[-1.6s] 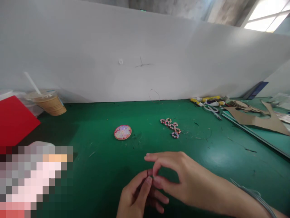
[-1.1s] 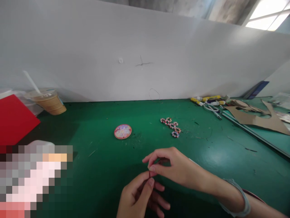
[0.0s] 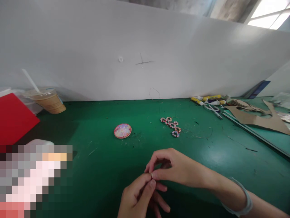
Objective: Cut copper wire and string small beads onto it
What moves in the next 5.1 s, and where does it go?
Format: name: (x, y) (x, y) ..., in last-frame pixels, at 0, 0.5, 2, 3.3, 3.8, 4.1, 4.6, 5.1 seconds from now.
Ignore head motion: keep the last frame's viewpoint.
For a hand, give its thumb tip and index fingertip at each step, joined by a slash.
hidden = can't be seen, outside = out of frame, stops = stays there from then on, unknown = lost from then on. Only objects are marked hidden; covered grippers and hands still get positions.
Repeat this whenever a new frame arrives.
thin copper wire: (151, 176) (152, 176) (153, 174) (155, 175) (159, 171) (162, 175) (162, 178) (154, 166)
left hand: (157, 179)/(163, 185) (157, 178)/(160, 185) (157, 173)/(160, 182) (158, 176)/(160, 188) (162, 180)/(165, 195) (163, 182)/(168, 195) (164, 182)/(169, 194) (162, 179)/(155, 189)
right hand: (153, 176)/(150, 174) (153, 178)/(149, 177) (155, 165)/(155, 170) (155, 170)/(156, 171) (160, 142)/(163, 148) (161, 138)/(164, 144) (166, 131)/(168, 138) (173, 125)/(175, 133)

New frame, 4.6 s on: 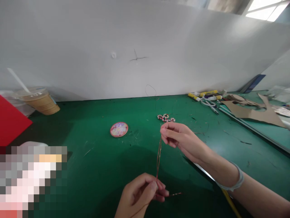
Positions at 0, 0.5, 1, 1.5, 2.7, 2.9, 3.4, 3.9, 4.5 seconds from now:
thin copper wire: (157, 176) (148, 164) (150, 173) (149, 172) (155, 178) (152, 175) (155, 177) (155, 177) (151, 172)
left hand: (159, 179)/(164, 191) (156, 177)/(151, 187) (153, 174)/(150, 178) (154, 174)/(149, 178) (161, 180)/(153, 185) (157, 177)/(151, 183) (161, 180)/(153, 184) (157, 180)/(151, 184) (155, 177)/(149, 182)
right hand: (161, 129)/(163, 136) (168, 122)/(169, 130) (153, 144)/(157, 150) (148, 165)/(154, 174) (164, 132)/(159, 143) (164, 133)/(164, 143) (158, 134)/(160, 145) (155, 167)/(169, 178) (150, 165)/(153, 173)

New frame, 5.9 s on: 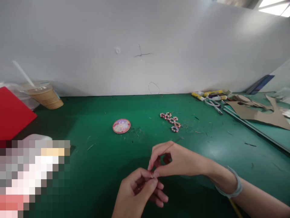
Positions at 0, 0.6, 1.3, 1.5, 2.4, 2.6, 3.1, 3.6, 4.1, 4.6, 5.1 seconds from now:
thin copper wire: (152, 174) (151, 171) (153, 171) (153, 172) (150, 171) (151, 170) (148, 168) (148, 167) (149, 167) (150, 169) (149, 174)
small pale bead: (152, 176) (153, 172) (154, 171) (153, 172) (151, 171) (151, 170) (149, 168) (148, 167) (149, 167) (150, 170) hidden
left hand: (159, 174)/(156, 182) (155, 172)/(157, 181) (155, 173)/(156, 182) (155, 173)/(157, 182) (153, 170)/(153, 185) (151, 169)/(152, 182) (150, 169)/(150, 181) (149, 168)/(149, 179) (149, 169)/(150, 180) (153, 170)/(152, 178) (152, 176)/(149, 187)
right hand: (155, 178)/(150, 173) (155, 172)/(152, 170) (156, 173)/(155, 171) (155, 174)/(154, 171) (149, 173)/(159, 177) (151, 169)/(158, 173) (153, 166)/(153, 163) (153, 164)/(152, 164) (151, 166)/(153, 168) (151, 170)/(154, 172) (151, 175)/(156, 175)

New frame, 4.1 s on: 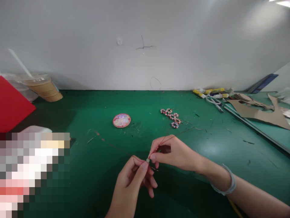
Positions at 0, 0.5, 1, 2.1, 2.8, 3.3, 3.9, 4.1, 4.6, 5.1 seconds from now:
thin copper wire: (148, 160) (149, 162) (148, 166) (150, 164) (151, 161) (151, 163) (150, 163) (151, 162) (149, 158) (147, 157)
left hand: (148, 162)/(149, 172) (152, 163)/(151, 171) (151, 168)/(148, 179) (152, 165)/(145, 173) (153, 166)/(146, 175) (149, 161)/(153, 172) (145, 159)/(152, 165) (149, 160)/(152, 170) (148, 159)/(147, 171) (148, 159)/(147, 172)
right hand: (150, 159)/(152, 161) (150, 163)/(153, 165) (150, 168)/(155, 168) (152, 163)/(159, 164) (152, 165)/(158, 166) (153, 161)/(158, 163) (153, 159)/(159, 161) (153, 159)/(159, 161) (151, 153)/(155, 159) (149, 150)/(153, 156)

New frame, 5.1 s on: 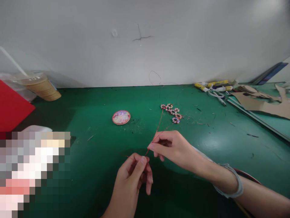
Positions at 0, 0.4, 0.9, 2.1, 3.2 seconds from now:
thin copper wire: (146, 154) (147, 155) (143, 152) (144, 148) (151, 160)
left hand: (148, 155)/(147, 168) (149, 156)/(147, 168) (141, 152)/(144, 161) (140, 150)/(141, 152) (160, 169)/(155, 170)
right hand: (149, 146)/(152, 152) (154, 132)/(154, 142) (157, 136)/(156, 152) (178, 134)/(177, 143) (159, 146)/(161, 158)

